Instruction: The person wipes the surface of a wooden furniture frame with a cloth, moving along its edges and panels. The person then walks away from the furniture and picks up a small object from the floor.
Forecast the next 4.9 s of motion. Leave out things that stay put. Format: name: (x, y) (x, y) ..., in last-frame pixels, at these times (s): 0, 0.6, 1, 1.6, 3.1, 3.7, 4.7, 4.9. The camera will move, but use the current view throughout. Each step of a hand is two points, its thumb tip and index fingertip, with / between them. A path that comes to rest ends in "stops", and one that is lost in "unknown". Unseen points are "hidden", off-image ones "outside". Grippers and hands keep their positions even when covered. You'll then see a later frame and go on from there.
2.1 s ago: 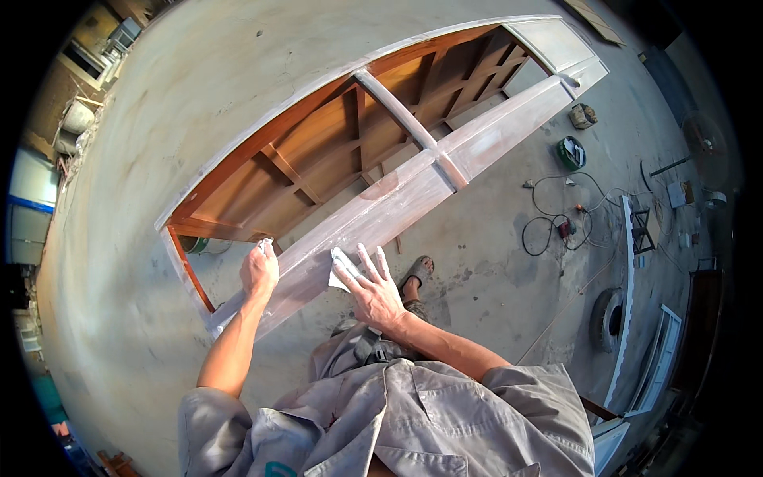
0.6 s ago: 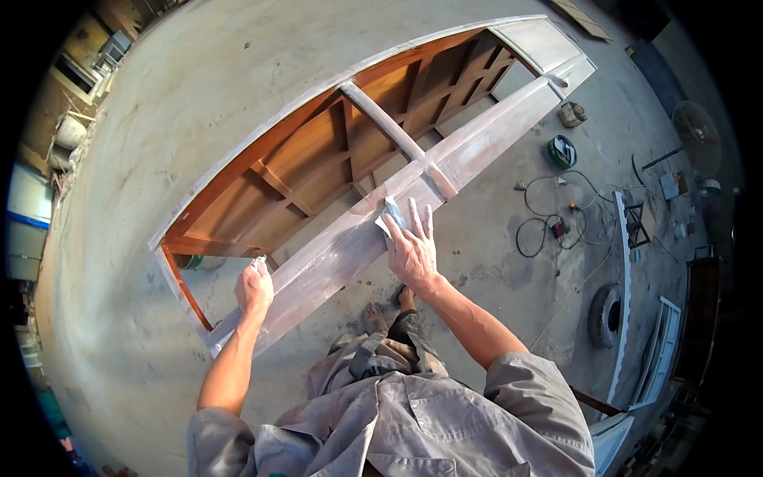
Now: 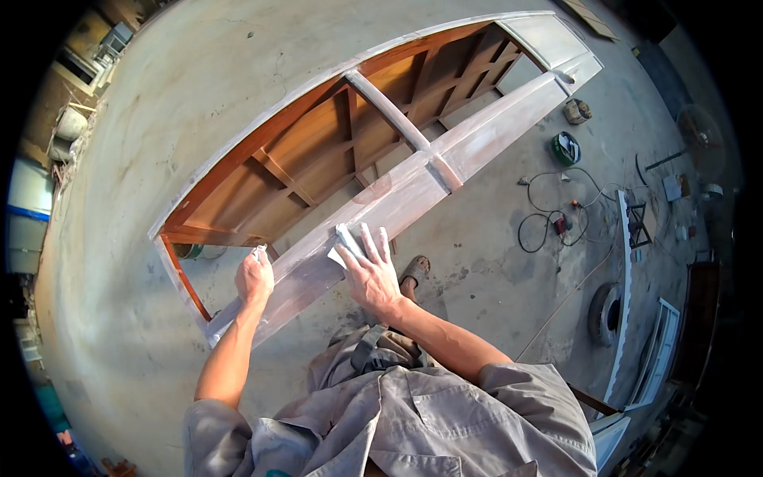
folded blue-grey sandpaper sheet: (343, 246) (439, 193) (459, 196) (448, 176) (533, 270) (538, 268) (535, 273) (533, 274)
small white folded sanding cloth: (259, 252) (260, 250) (256, 255) (253, 258) (439, 185) (438, 196) (429, 192) (426, 187)
left hand: (262, 248)/(262, 257) (263, 251)/(262, 259) (260, 251)/(259, 260) (255, 256)/(253, 261) (446, 211)/(447, 184) (455, 209)/(445, 183) (449, 202)/(436, 183) (449, 200)/(435, 180)
right hand: (348, 275)/(338, 248) (422, 232)/(414, 207) (457, 216)/(455, 191) (447, 195)/(447, 172) (530, 268)/(527, 275) (534, 265)/(532, 271) (533, 272)/(532, 279) (530, 276)/(530, 282)

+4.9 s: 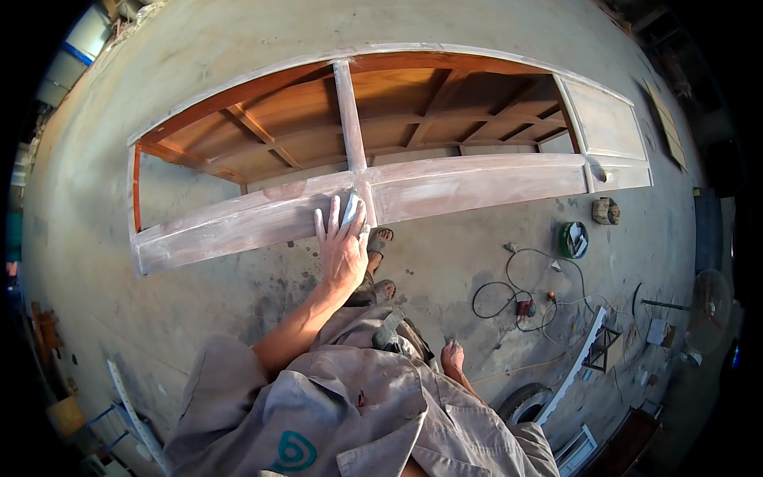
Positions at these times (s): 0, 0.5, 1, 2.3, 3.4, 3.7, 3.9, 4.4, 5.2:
folded blue-grey sandpaper sheet: (452, 341) (453, 335) (446, 339) (404, 224) (377, 219) (374, 224) (370, 201) (454, 190) (391, 192)
small white folded sanding cloth: (351, 210) (356, 223) (359, 213) (279, 156) stops
left hand: (367, 233)/(364, 207) (365, 250)/(371, 220) (369, 239)/(374, 208) (284, 163)/(284, 154) (283, 170)/(283, 160) (282, 168)/(283, 159) (282, 166)/(283, 157) (280, 168)/(279, 160) (281, 169)/(279, 163)
right hand: (447, 342)/(446, 346) (450, 330)/(446, 333) (444, 339)/(441, 341) (416, 236)/(408, 201) (390, 246)/(380, 209) (380, 251)/(380, 218) (374, 227)/(376, 193) (448, 209)/(451, 182) (390, 221)/(399, 185)

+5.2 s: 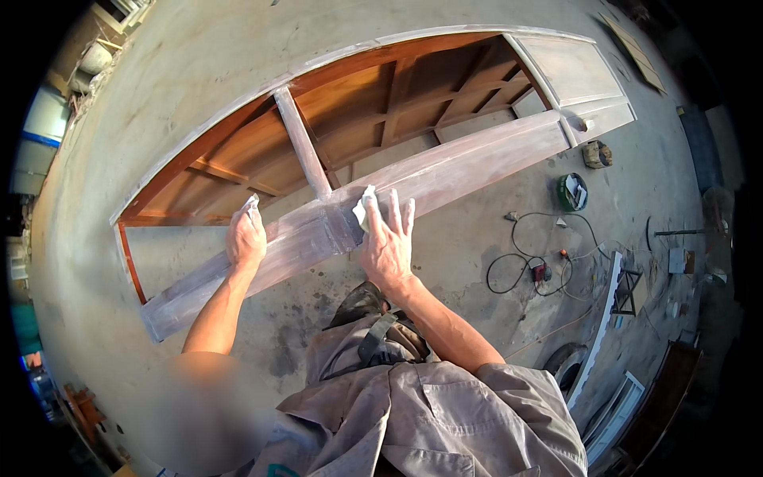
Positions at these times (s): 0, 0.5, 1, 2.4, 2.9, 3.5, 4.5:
folded blue-grey sandpaper sheet: (365, 206) (400, 193) (380, 219) (410, 210) (392, 224) (433, 178) (416, 192)
left hand: (256, 211)/(253, 205) (253, 213)/(251, 208) (253, 210)/(251, 206) (250, 211)/(248, 211) (248, 212)/(245, 219) (250, 212)/(248, 208) (246, 218)/(247, 215)
right hand: (372, 234)/(370, 197) (409, 218)/(407, 184) (388, 244)/(388, 207) (413, 239)/(417, 198) (405, 252)/(395, 212) (431, 205)/(438, 170) (422, 219)/(417, 186)

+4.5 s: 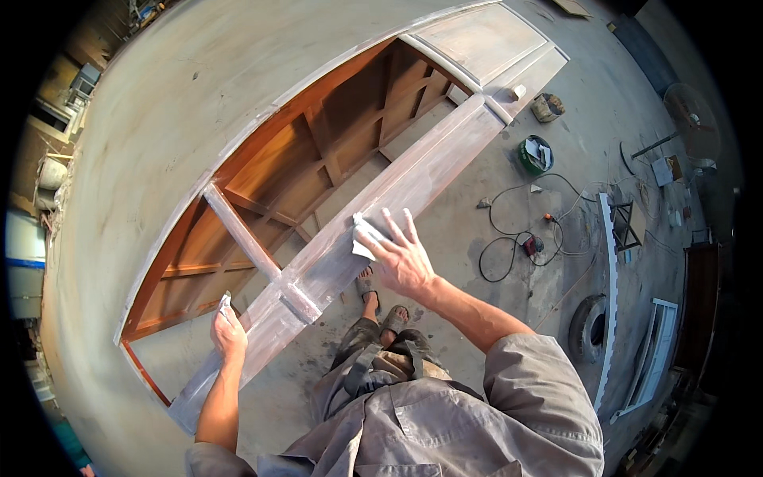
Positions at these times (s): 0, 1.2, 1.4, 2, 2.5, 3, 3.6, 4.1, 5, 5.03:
folded blue-grey sandpaper sheet: (364, 237) (419, 205) (340, 289) (453, 170) (445, 168) (492, 131) (484, 130) (530, 164) (535, 175) (538, 186)
small white folded sanding cloth: (225, 303) (224, 299) (225, 299) (222, 299) (218, 315) (214, 323) (198, 312) (465, 159) (490, 141) (491, 143)
left hand: (226, 306)/(227, 302) (226, 304)/(225, 304) (227, 303)/(226, 301) (223, 302)/(223, 302) (219, 315)/(219, 313) (215, 320)/(214, 319) (206, 313)/(199, 315) (465, 181)/(470, 148) (494, 157)/(494, 134) (491, 160)/(492, 136)
right hand: (379, 260)/(362, 232) (424, 231)/(416, 202) (365, 309)/(337, 282) (447, 193)/(446, 169) (446, 192)/(444, 166) (496, 151)/(488, 128) (494, 150)/(481, 128) (538, 173)/(533, 158) (543, 166)/(540, 166) (544, 177)/(541, 179)

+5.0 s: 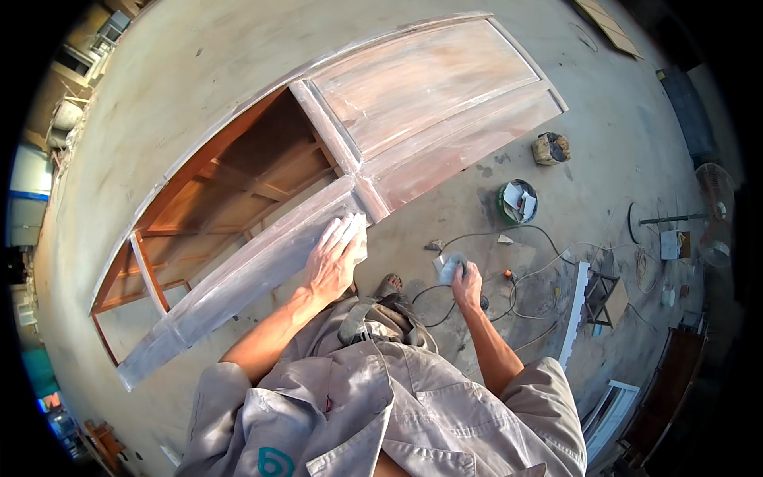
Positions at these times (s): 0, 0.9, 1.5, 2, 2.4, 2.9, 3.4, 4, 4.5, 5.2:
folded blue-grey sandpaper sheet: (451, 270) (442, 291) (443, 313) (442, 313) (442, 312) (437, 312) (438, 313) (437, 309) (432, 307) (434, 287)
small white folded sanding cloth: (358, 234) (346, 241) (350, 243) (326, 256) (334, 228) (314, 221) (336, 212) (307, 226) (334, 227) (325, 249)
left hand: (352, 254)/(360, 226) (352, 258)/(354, 231) (359, 258)/(359, 229) (333, 276)/(332, 247) (334, 258)/(338, 230) (315, 241)/(332, 219) (331, 240)/(341, 215) (316, 243)/(326, 217) (341, 247)/(344, 218) (341, 263)/(342, 236)
right hand: (461, 261)/(459, 261) (448, 289)/(447, 290) (447, 309)/(446, 316) (445, 308)/(445, 315) (446, 308)/(444, 314) (443, 310)/(440, 314) (443, 307)/(439, 313) (440, 304)/(436, 310) (436, 302)/(435, 309) (440, 284)/(433, 292)

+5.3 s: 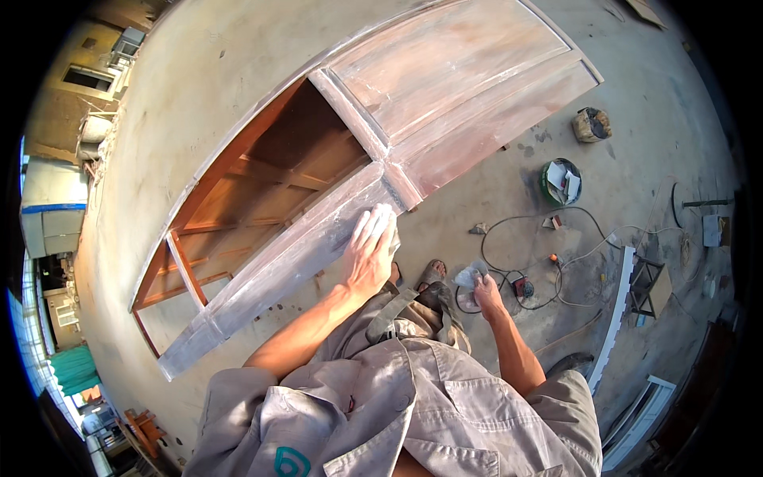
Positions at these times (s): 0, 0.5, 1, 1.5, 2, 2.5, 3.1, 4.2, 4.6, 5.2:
folded blue-grey sandpaper sheet: (472, 274) (460, 218) (424, 199) (415, 184) (460, 157) (464, 145) (440, 163) (417, 189) (407, 186) (414, 179)
small white folded sanding cloth: (385, 224) (332, 196) (344, 177) (346, 175) (331, 175) (328, 182) (327, 182) (328, 179) (331, 174) (337, 174)
left hand: (389, 246)/(390, 219) (336, 208)/(335, 184) (347, 188)/(347, 177) (350, 186)/(348, 177) (340, 188)/(334, 177) (339, 188)/(331, 180) (339, 188)/(329, 180) (337, 186)/(329, 180) (341, 182)/(334, 176) (342, 180)/(337, 173)
right hand: (475, 272)/(470, 276) (460, 227)/(455, 211) (436, 220)/(422, 187) (433, 216)/(420, 179) (484, 161)/(447, 149) (487, 148)/(446, 149) (478, 155)/(432, 158) (451, 200)/(423, 170) (429, 212)/(417, 176) (442, 195)/(433, 160)

